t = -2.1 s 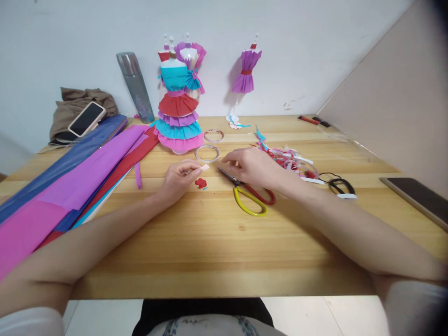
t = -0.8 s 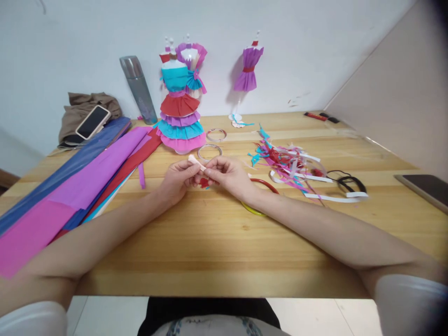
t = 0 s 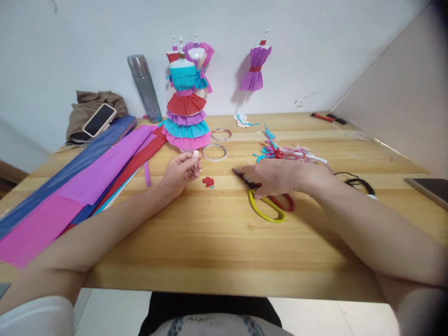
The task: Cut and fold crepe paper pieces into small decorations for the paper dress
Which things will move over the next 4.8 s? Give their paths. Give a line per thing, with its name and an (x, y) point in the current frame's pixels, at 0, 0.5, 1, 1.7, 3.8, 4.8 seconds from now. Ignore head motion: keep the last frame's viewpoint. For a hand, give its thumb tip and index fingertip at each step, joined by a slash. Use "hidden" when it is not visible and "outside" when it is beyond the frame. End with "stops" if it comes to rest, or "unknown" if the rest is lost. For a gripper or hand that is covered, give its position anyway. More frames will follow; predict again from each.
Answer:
small pale pink crepe paper piece: (196, 156) (202, 160) (199, 159) (203, 160) (207, 167) (209, 167)
scissors with yellow and red handles: (258, 194) (244, 184) (232, 174) (228, 173) hidden (245, 187)
left hand: (203, 156)/(200, 160) (210, 161)/(205, 167) (207, 157)/(201, 168) (206, 164)/(207, 163) (211, 172)/(209, 149) (216, 171)/(212, 168)

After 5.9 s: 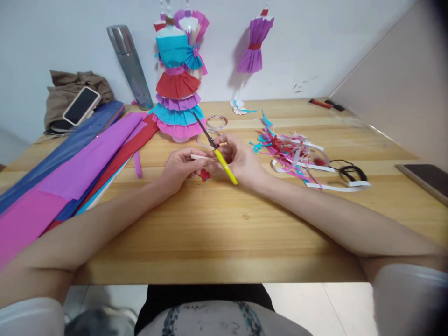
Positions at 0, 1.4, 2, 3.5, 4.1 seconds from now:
small pale pink crepe paper piece: (202, 157) (202, 156) (200, 154) (192, 146) (191, 146)
scissors with yellow and red handles: (218, 152) (223, 146) (220, 147) (228, 161) (228, 160)
left hand: (211, 162)/(206, 160) (212, 162)/(210, 159) (210, 158)/(207, 159) (201, 151)/(198, 150) (200, 151)/(197, 151)
right hand: (204, 167)/(214, 148) (206, 161)/(218, 143) (205, 164)/(216, 144) (219, 173)/(215, 156) (220, 174)/(215, 158)

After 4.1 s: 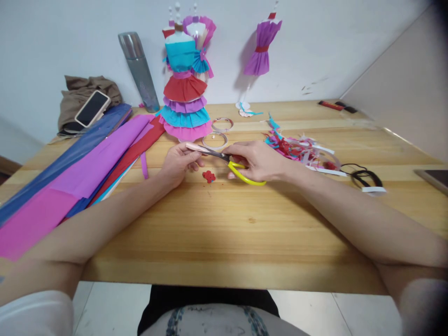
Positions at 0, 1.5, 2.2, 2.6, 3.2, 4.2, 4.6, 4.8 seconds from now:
left hand: (206, 153)/(202, 152) (205, 151)/(205, 153) (206, 155)/(205, 157) (206, 154)/(206, 156) (206, 153)/(207, 156) (208, 155)/(209, 159) stops

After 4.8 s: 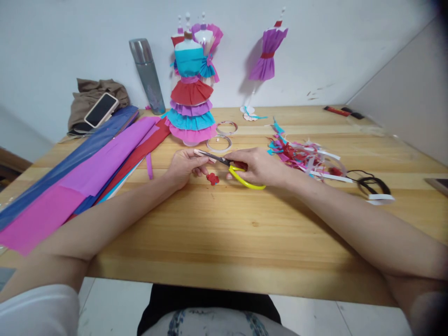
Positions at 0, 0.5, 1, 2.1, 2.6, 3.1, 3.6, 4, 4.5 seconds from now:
small pale pink crepe paper piece: (204, 155) (204, 155) (205, 157) (202, 152) (204, 153) (203, 152) (204, 153) (209, 158) (214, 156)
scissors with yellow and red handles: (234, 167) (234, 166) (233, 167) (238, 162) (236, 163) (243, 166) (256, 187) stops
left hand: (213, 158)/(214, 162) (211, 157)/(214, 162) (214, 160)/(214, 163) (213, 156)/(212, 160) (215, 159)/(213, 162) (213, 157)/(212, 161) (215, 159)/(215, 162) (220, 164)/(218, 168) (219, 162)/(209, 158)
right hand: (226, 172)/(223, 169) (224, 172)/(224, 169) (224, 174)/(221, 167) (227, 168)/(227, 162) (225, 171)/(226, 162) (242, 169)/(236, 166) (225, 168)/(224, 157) (219, 167)/(218, 169) (224, 162)/(225, 167)

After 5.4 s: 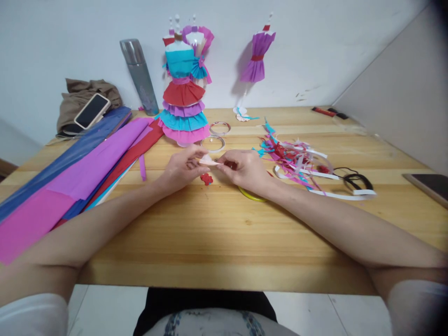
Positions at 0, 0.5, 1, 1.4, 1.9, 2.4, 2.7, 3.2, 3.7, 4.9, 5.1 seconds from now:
small pale pink crepe paper piece: (208, 161) (210, 162) (209, 163) (210, 163) (210, 164) (210, 164) (209, 164) (211, 169) (210, 167) (204, 168) (204, 168)
left hand: (210, 169)/(206, 157) (210, 166)/(207, 162) (208, 164)/(208, 162) (205, 162)/(205, 166) (209, 165)/(204, 165) (209, 165)/(202, 163) (204, 165)/(206, 156) (213, 172)/(211, 170) (209, 167)/(205, 173) (193, 161)/(193, 166) (190, 158)/(190, 167)

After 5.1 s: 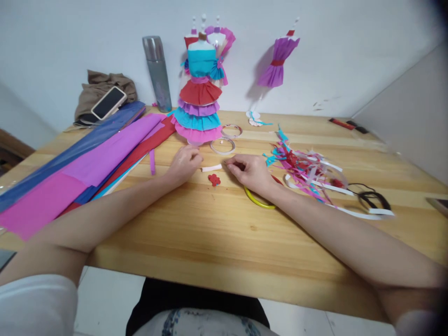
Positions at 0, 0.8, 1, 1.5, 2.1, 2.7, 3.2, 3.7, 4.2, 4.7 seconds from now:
narrow purple crepe paper strip: (153, 162) (141, 162) (137, 162) (215, 162) (231, 179) (237, 183) (233, 184) (235, 184) (233, 186) (238, 184)
right hand: (229, 165)/(225, 169) (227, 167)/(224, 171) (226, 167)/(223, 172) (225, 164)/(220, 150) (224, 163)/(230, 167) (221, 169)/(227, 170) (223, 167)/(231, 168) (227, 161)/(229, 169) (222, 168)/(225, 169) (223, 167)/(227, 164)

